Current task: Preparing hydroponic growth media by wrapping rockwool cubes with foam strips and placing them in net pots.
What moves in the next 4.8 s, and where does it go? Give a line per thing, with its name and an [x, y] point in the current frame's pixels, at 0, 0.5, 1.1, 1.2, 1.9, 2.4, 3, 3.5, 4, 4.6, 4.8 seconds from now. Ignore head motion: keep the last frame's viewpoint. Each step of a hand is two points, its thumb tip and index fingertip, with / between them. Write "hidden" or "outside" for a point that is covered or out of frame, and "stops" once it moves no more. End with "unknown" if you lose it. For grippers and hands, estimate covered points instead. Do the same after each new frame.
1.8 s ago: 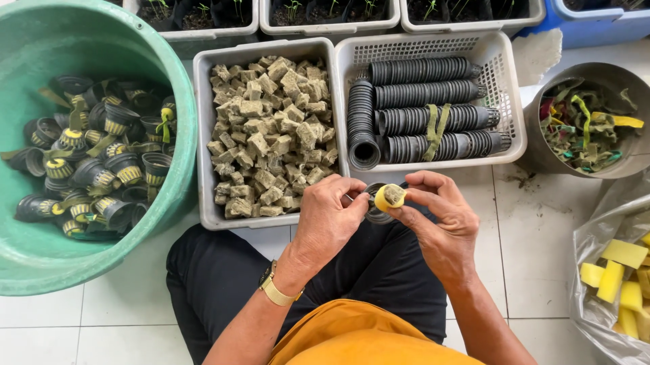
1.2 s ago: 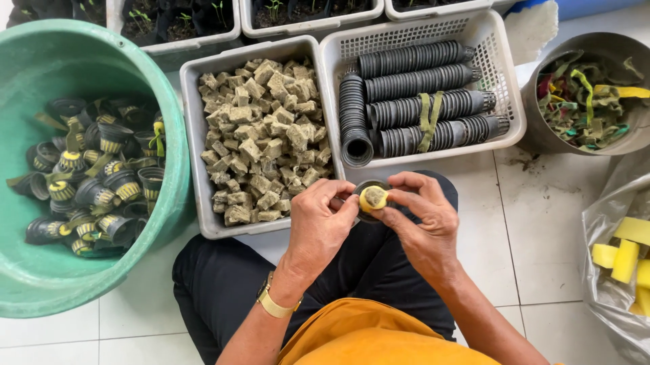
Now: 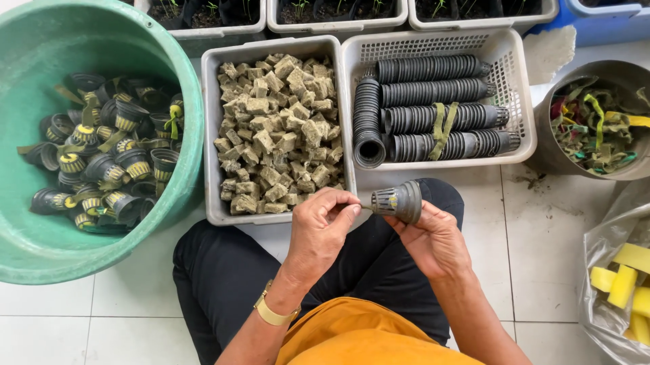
black plastic net pot: [398, 202] [397, 217] [417, 217] [417, 219] [418, 222] [387, 229] [368, 239] [366, 235] [366, 234] [370, 253] [368, 250]
rockwool cube wrapped in yellow foam with green wick: [389, 202] [388, 218] [406, 216] [406, 219] [403, 223] [386, 225] [376, 228] [369, 230] [367, 233] [371, 247] [369, 245]
left hand: [360, 213]/[361, 202] [381, 232]/[387, 202] [380, 223]/[379, 215] [377, 220]/[378, 213] [350, 211]/[353, 206] [375, 241]/[382, 204] [370, 241]/[376, 213] [374, 243]/[371, 212] [371, 248]/[371, 217] [370, 261]/[376, 225] [369, 264]/[376, 226]
right hand: [411, 209]/[400, 200] [401, 220]/[394, 209] [420, 220]/[409, 204] [423, 222]/[409, 206] [427, 226]/[417, 208] [394, 235]/[388, 223] [384, 235]/[381, 225] [378, 247]/[379, 223] [376, 260]/[382, 229] [368, 287]/[380, 247] [383, 292]/[387, 250]

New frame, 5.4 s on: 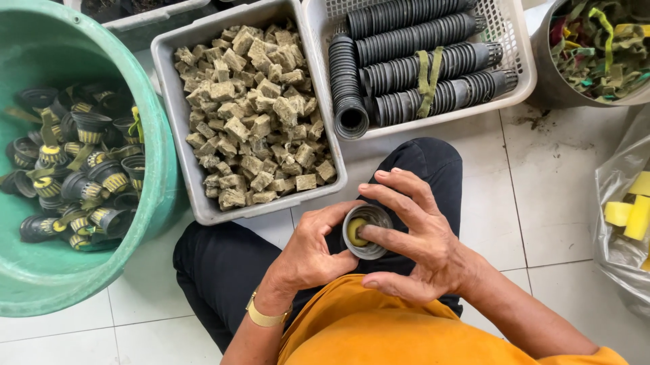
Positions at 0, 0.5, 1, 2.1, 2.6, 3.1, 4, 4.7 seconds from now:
black plastic net pot: [367, 231] [371, 228] [154, 176] [141, 221] [141, 221] hidden hidden hidden
short stack of black net pots: [346, 87] [346, 87] [346, 87] [346, 87] [352, 82] [349, 79] [361, 116] [375, 125]
left hand: [362, 252]/[368, 203] [360, 251]/[364, 203] [146, 207]/[134, 184] [193, 150]/[128, 128] [347, 105]/[334, 80] [341, 81]/[338, 68] [358, 153]/[356, 109] [318, 174]/[307, 150]
right hand: [367, 280]/[365, 231] [367, 280]/[374, 228] [368, 255]/[369, 206] [346, 74]/[347, 59] [342, 27]/[349, 25] [330, 38]/[337, 26] [379, 76]/[378, 69] [505, 183]/[507, 179]

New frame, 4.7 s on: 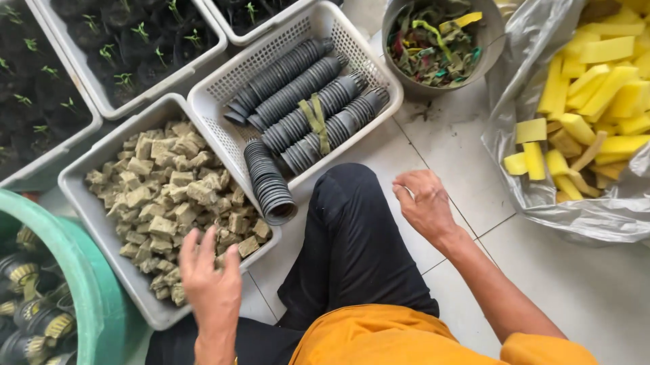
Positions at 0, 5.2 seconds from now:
right hand: [397, 187]/[397, 184] [412, 106]/[419, 104]

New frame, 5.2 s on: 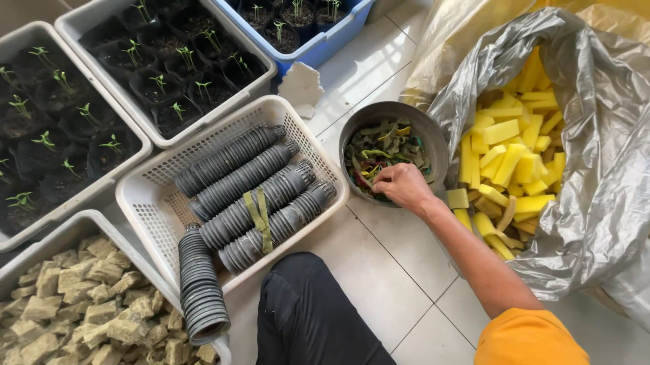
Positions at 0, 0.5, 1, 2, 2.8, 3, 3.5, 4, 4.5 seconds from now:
dark red fabric strip: [371, 172] [381, 187] [382, 155] [353, 297] [356, 301] [356, 307] [357, 304] [360, 312] [354, 313]
right hand: [373, 189]/[378, 184] [396, 177]/[394, 176] [387, 166]/[386, 161] [369, 298]/[368, 289] [391, 272]/[389, 257] [363, 299]/[361, 290] [372, 287]/[372, 282] [373, 290]/[376, 292] [363, 308]/[364, 305]

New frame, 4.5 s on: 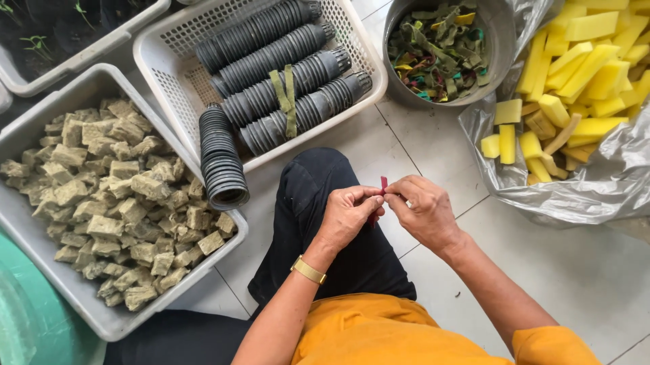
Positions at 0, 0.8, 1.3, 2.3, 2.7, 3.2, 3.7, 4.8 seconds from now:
dark red fabric strip: [379, 200] [385, 198] [391, 200] [406, 204] [411, 197] [415, 196] [397, 206] [408, 173]
left hand: [380, 197]/[386, 194] [382, 195]/[386, 198] [393, 208]/[397, 199] [403, 214]/[401, 211] [396, 224]/[398, 218] [391, 229]/[397, 198] [385, 226]/[382, 176] [282, 237]/[292, 236]
right hand: [390, 195]/[391, 192] [396, 206]/[394, 210] [400, 194]/[396, 200] [416, 205]/[410, 190] [434, 176]/[429, 168] [440, 171]/[436, 162] [415, 194]/[412, 192] [407, 156]/[400, 163]

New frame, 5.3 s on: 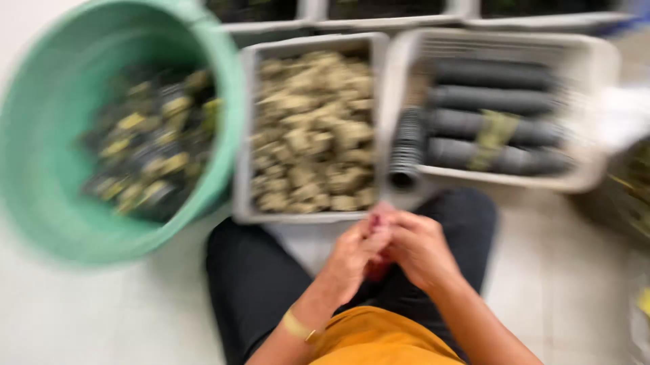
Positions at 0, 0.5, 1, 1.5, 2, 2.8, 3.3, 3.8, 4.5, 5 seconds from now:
dark red fabric strip: [380, 243] outside outside outside [510, 223] [417, 197] [278, 213] [256, 228] [293, 235] [228, 228]
yellow foam strip: outside outside outside outside [480, 205] [412, 198] [244, 200] [211, 219] [268, 227] [200, 218]
left hand: [379, 237]/[385, 211] [294, 165]/[310, 159] [402, 217]/[417, 198] unknown
right hand: [387, 228]/[381, 225] outside outside outside [512, 245]/[505, 220] [434, 208]/[427, 196] [314, 226]/[309, 219] [291, 240]/[289, 225] [295, 221]/[290, 211] [310, 175]/[302, 158]

